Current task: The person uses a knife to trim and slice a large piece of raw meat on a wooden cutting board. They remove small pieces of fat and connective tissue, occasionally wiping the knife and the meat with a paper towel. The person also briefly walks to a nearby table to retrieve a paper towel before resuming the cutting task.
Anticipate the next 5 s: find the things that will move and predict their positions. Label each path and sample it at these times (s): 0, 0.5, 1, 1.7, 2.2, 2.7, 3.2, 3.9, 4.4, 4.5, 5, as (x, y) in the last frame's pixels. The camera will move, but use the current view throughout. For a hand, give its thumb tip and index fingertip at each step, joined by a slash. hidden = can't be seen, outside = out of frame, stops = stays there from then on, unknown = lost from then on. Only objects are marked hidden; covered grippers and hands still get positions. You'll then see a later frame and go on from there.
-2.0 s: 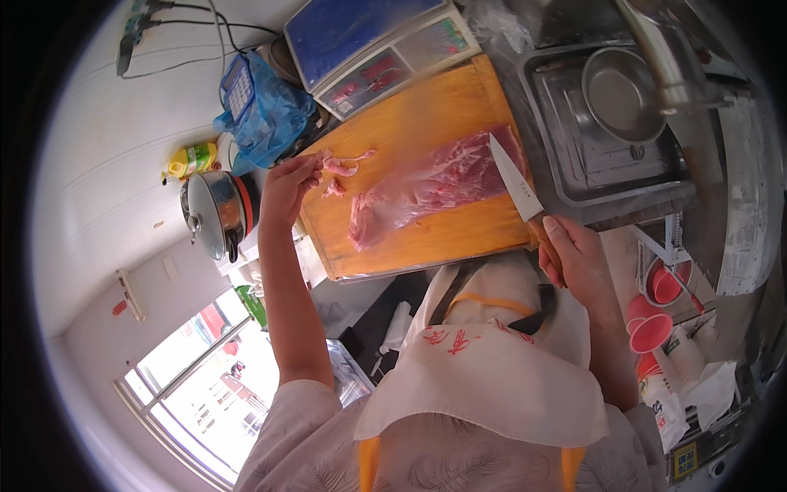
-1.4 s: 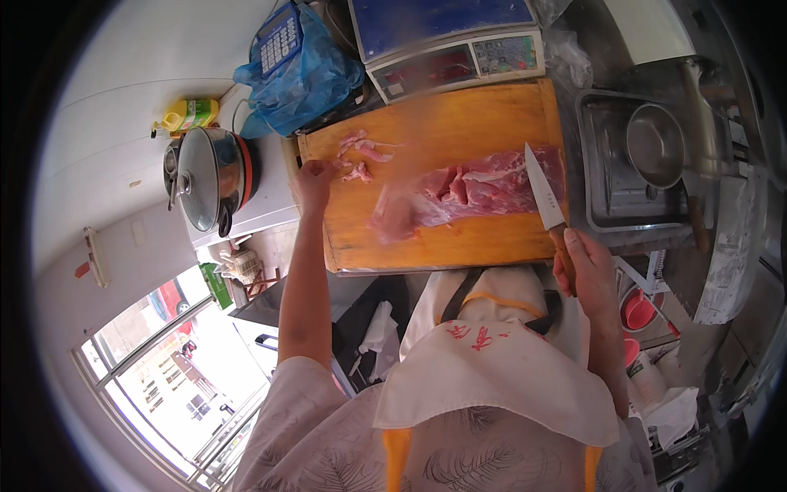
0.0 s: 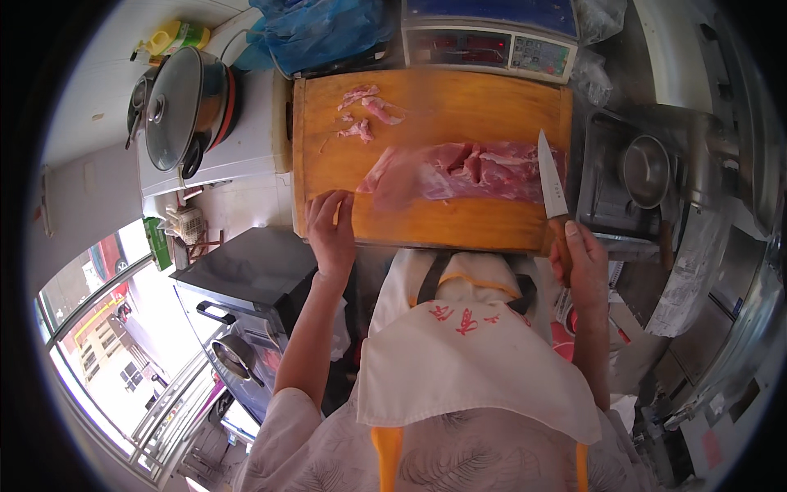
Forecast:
wooden-handled knife: (556, 205) (514, 202) (518, 200) (534, 212) (533, 216) (495, 223) (496, 221) (490, 219) (478, 205) (481, 214) (493, 226)
left hand: (351, 205)/(344, 193) (440, 227)/(442, 205) (403, 163)/(408, 147) (442, 204)/(440, 196) (467, 170)/(467, 164) (458, 176)/(464, 155) (461, 172)/(457, 173) (442, 183)/(440, 189) (438, 183)/(436, 191) (436, 184)/(433, 192) (413, 193)/(408, 191)
right hand: (573, 222)/(556, 238) (533, 218)/(517, 233) (536, 217)/(520, 230) (551, 231)/(534, 242) (546, 235)/(529, 237) (507, 251)/(506, 242) (505, 242)/(511, 230) (502, 240)/(506, 231) (492, 232)/(495, 220) (494, 238)/(497, 224) (505, 250)/(504, 240)

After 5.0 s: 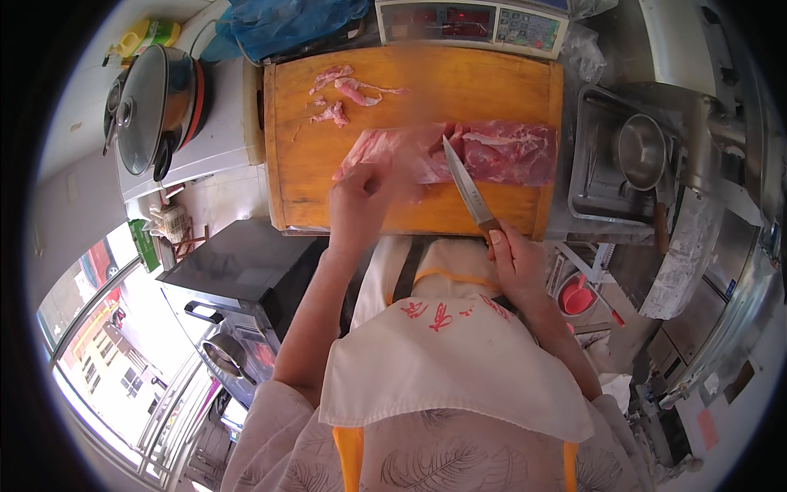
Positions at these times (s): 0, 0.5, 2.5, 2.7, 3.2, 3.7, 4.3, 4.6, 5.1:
wooden-handled knife: (480, 210) (483, 208) (474, 218) (475, 222) (489, 224) (498, 222) (483, 223) (496, 223) (494, 221)
left hand: (392, 178)/(387, 177) (427, 164)/(422, 158) (429, 167)/(429, 161) (433, 165)/(431, 158) (431, 175)/(431, 164) (445, 169)/(442, 160) (438, 174)/(435, 168) (442, 171)/(443, 161) (449, 170)/(452, 159)
right hand: (494, 236)/(492, 225) (498, 233)/(494, 225) (494, 238)/(488, 234) (495, 242)/(488, 239) (505, 246)/(497, 237) (517, 245)/(506, 236) (506, 243)/(497, 236) (514, 244)/(505, 238) (514, 243)/(505, 236)

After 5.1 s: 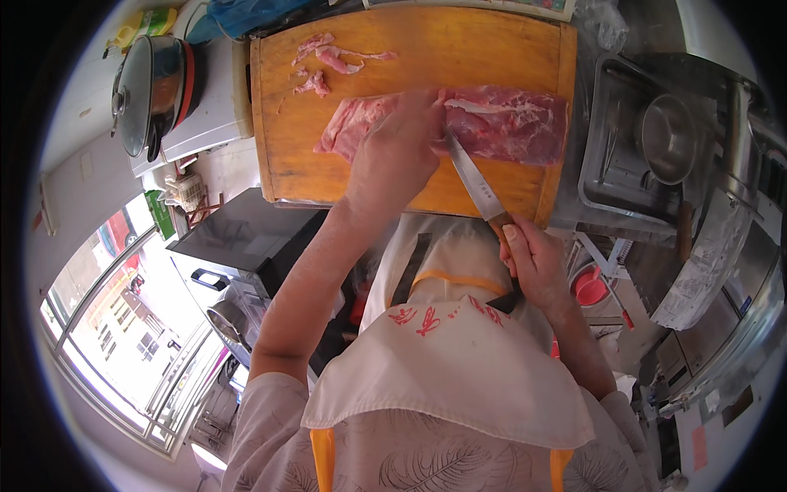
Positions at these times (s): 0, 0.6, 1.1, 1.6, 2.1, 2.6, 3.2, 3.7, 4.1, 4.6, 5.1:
wooden-handled knife: (487, 203) (467, 208) (463, 199) (461, 199) (455, 193) (452, 194) (444, 186) (474, 189) (464, 193) (450, 196) (459, 194)
left hand: (432, 143)/(434, 130) (427, 141)/(423, 135) (408, 152)/(402, 146) (403, 152)/(401, 149) (391, 155)/(390, 153) (389, 156)/(388, 153) (372, 153)/(373, 151) (383, 149)/(379, 142) (410, 134)/(407, 123) (391, 141)/(385, 136) (402, 143)/(399, 132)
right hand: (507, 231)/(500, 222) (485, 231)/(482, 228) (478, 232)/(484, 212) (476, 230)/(486, 207) (471, 224)/(478, 200) (467, 225)/(475, 201) (456, 215)/(464, 192) (482, 221)/(485, 206) (479, 225)/(481, 207) (470, 221)/(466, 207) (473, 224)/(472, 210)

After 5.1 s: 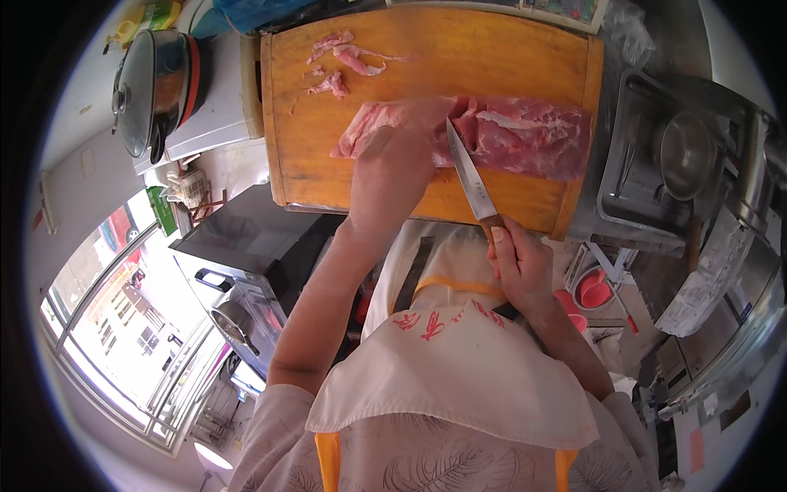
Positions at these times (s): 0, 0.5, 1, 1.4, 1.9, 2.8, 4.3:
wooden-handled knife: (481, 203) (477, 205) (458, 198) (455, 199) (449, 202) (458, 211) (436, 200)
left hand: (427, 150)/(424, 139) (436, 145)/(428, 138) (428, 144)/(421, 140) (417, 151)/(408, 144) (391, 150)/(386, 141) (414, 153)/(405, 145) (385, 150)/(371, 150)
right hand: (495, 234)/(493, 220) (496, 232)/(492, 218) (476, 228)/(476, 210) (469, 227)/(472, 211) (468, 230)/(467, 211) (476, 239)/(477, 220) (456, 227)/(463, 222)

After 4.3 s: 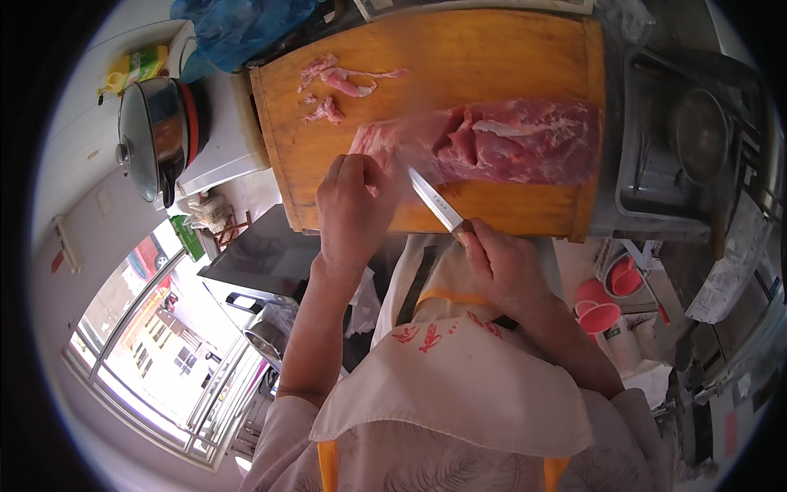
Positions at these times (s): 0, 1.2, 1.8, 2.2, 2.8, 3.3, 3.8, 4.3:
wooden-handled knife: (448, 216) (500, 217) (538, 166) (513, 49) (531, 54) (516, 54) stops
small clump of meat trimmings: (326, 111) (322, 110) (300, 125) (300, 125) (300, 125) (309, 130) (304, 147) (278, 202)
left hand: (387, 175)/(374, 176) (327, 122)/(321, 121) (342, 143)/(346, 111) (322, 157)/(320, 154) (308, 155)/(301, 157) (316, 189)/(318, 177) (333, 196)/(331, 187) (305, 174)/(328, 157)
right hand: (468, 244)/(476, 236) (521, 247)/(511, 235) (560, 206)/(544, 192) (548, 78)/(551, 46) (559, 69)/(560, 43) (335, 118)/(333, 96) (335, 136)/(327, 124) (299, 172)/(298, 159)

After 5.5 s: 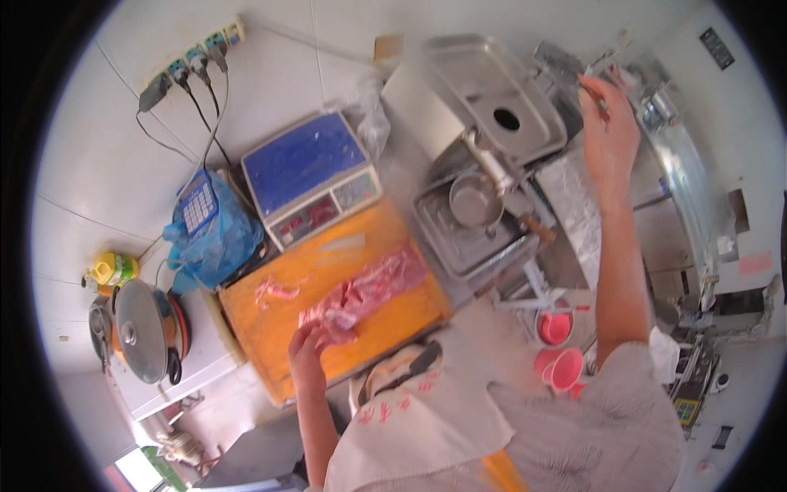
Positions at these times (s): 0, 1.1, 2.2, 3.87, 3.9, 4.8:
strips of fatty meat trimmings: (277, 292) (296, 286) (276, 301) (280, 351) (280, 351) (244, 315)
left hand: (316, 336)/(319, 326) (286, 296)/(275, 292) (259, 328)/(256, 317) (265, 351)/(273, 337) (265, 350)/(273, 337) (219, 311)/(212, 296)
right hand: (572, 96)/(574, 84) (296, 289)/(299, 279) (266, 295)/(265, 298) (275, 341)/(272, 335) (276, 343)/(273, 338) (370, 284)/(368, 278)

